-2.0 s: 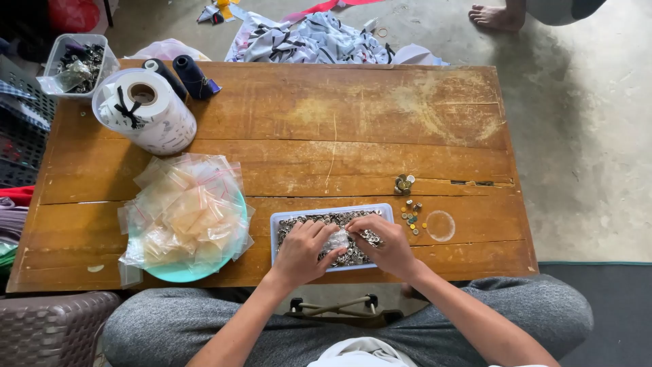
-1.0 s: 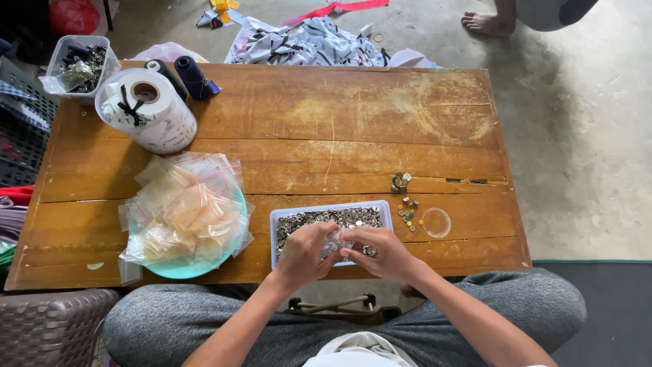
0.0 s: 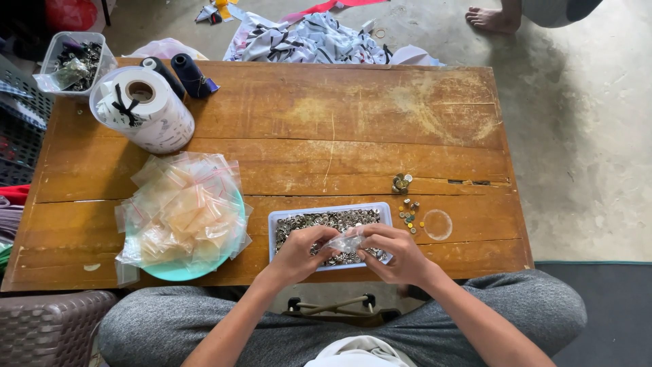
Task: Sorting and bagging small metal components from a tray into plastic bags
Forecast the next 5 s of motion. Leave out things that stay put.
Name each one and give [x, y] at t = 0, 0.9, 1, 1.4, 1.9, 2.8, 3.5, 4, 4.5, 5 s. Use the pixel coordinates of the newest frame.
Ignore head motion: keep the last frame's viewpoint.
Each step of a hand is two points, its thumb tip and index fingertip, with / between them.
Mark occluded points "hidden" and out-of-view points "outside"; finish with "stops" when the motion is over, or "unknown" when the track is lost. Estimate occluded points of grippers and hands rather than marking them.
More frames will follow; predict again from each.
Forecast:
small clear plastic zip bag: [344, 242] [348, 235] [349, 236] [350, 235] [339, 229] [331, 245] stops
left hand: [337, 252]/[342, 237] [337, 249]/[337, 239] [336, 248]/[337, 241] [335, 243]/[337, 239] [320, 224]/[324, 218] [345, 252]/[346, 228] [341, 250]/[339, 222] stops
right hand: [356, 250]/[359, 250] [361, 241]/[356, 240] [361, 241]/[356, 240] [362, 243]/[358, 242] [365, 237]/[356, 234] [348, 258]/[333, 239] [346, 244]/[338, 236] [350, 233]/[340, 225] [350, 232]/[342, 223] [345, 241]/[351, 236]

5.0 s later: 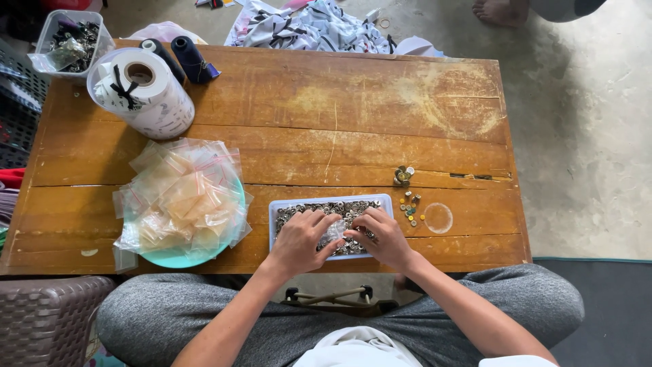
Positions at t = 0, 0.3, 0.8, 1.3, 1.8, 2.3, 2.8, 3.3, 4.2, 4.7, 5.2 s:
small clear plastic zip bag: [333, 232] [333, 232] [334, 232] [335, 233] [334, 229] [333, 236] [336, 242] [339, 244] [335, 244] stops
left hand: [342, 241]/[341, 217] [341, 241]/[341, 217] [341, 241]/[340, 217] [342, 242]/[342, 218] [346, 243]/[340, 212] [344, 246]/[338, 219] [341, 246]/[343, 231] [343, 245]/[344, 232] [353, 255]/[342, 231] stops
right hand: [347, 232]/[353, 227] [348, 230]/[351, 226] [350, 224]/[351, 221] [349, 228]/[343, 223] [350, 228]/[343, 225] [347, 233]/[345, 226] [346, 238]/[344, 224] [347, 238]/[343, 225] [345, 238]/[345, 235] [347, 247]/[338, 245] [347, 249]/[335, 237]

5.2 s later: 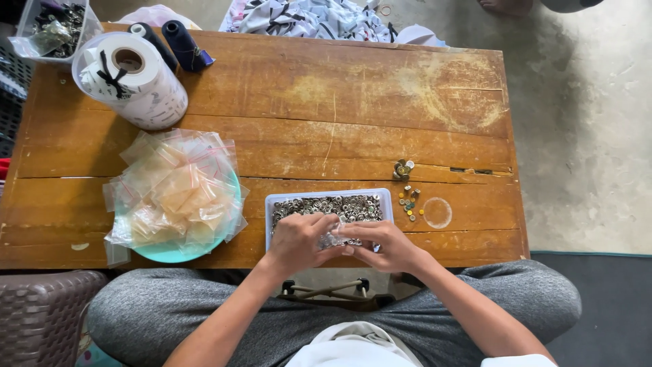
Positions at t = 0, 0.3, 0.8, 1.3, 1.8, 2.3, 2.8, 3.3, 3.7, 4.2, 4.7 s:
small clear plastic zip bag: [333, 236] [335, 226] [337, 226] [332, 232] [332, 227] [334, 231] [330, 228] [331, 232] [330, 237] [331, 234] [326, 225]
left hand: [348, 250]/[338, 224] [326, 238]/[330, 225] [324, 238]/[330, 223] [339, 237]/[338, 219] [342, 241]/[339, 214] [344, 246]/[338, 223] [341, 239]/[338, 220] [339, 244]/[335, 221] [341, 246]/[336, 229] [345, 249]/[344, 220] [342, 235]/[339, 211]
right hand: [346, 246]/[333, 234] [355, 241]/[346, 238] [353, 236]/[349, 235] [347, 238]/[332, 231] [350, 230]/[338, 216] [346, 228]/[343, 223] [346, 228]/[347, 224] [348, 231]/[347, 231] [340, 244]/[339, 241] [347, 241]/[343, 239] [354, 224]/[346, 215]

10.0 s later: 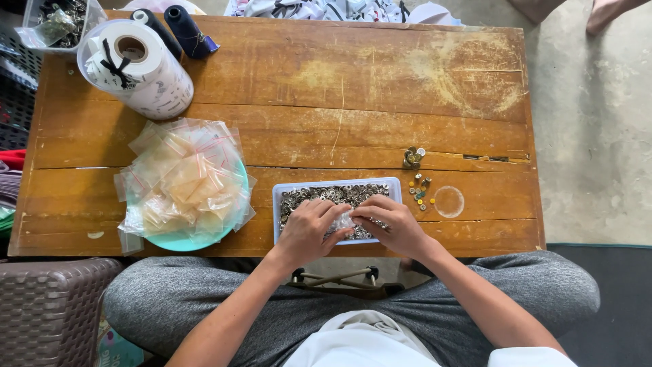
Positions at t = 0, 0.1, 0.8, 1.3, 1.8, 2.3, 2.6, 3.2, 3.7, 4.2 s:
left hand: [353, 229]/[352, 206] [354, 230]/[352, 207] [352, 227]/[348, 204] [351, 226]/[347, 203] [349, 225]/[344, 204] [350, 226]/[342, 207] [351, 228]/[340, 208] [351, 223]/[339, 205] [345, 220]/[334, 202] [355, 230]/[352, 209]

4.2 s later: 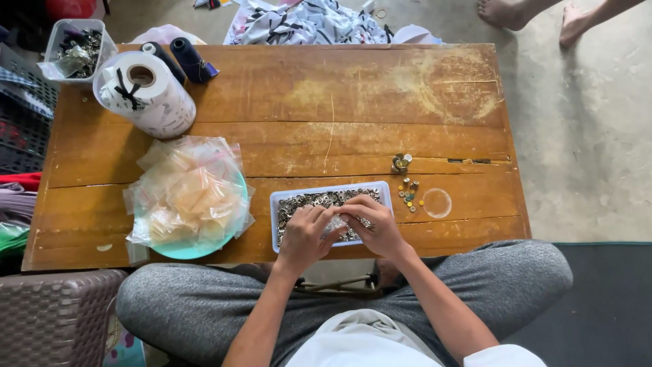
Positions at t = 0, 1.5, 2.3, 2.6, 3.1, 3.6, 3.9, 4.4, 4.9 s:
small clear plastic zip bag: [334, 222] [330, 215] [327, 210] [326, 211] [333, 214] [333, 216] [332, 217] [328, 222] [338, 221]
left hand: [345, 229]/[342, 209] [344, 224]/[333, 201] [342, 219]/[328, 200] [342, 218]/[328, 199] [348, 224]/[335, 203] [345, 224]/[337, 204] [345, 224]/[338, 205] [343, 224]/[336, 209] [339, 232]/[341, 214]
right hand: [343, 214]/[337, 212] [344, 222]/[342, 214] [347, 216]/[344, 209] [345, 217]/[343, 212] [353, 215]/[346, 211] [357, 208]/[351, 203] [346, 212]/[342, 204] [336, 226]/[329, 219] [354, 225]/[350, 225]

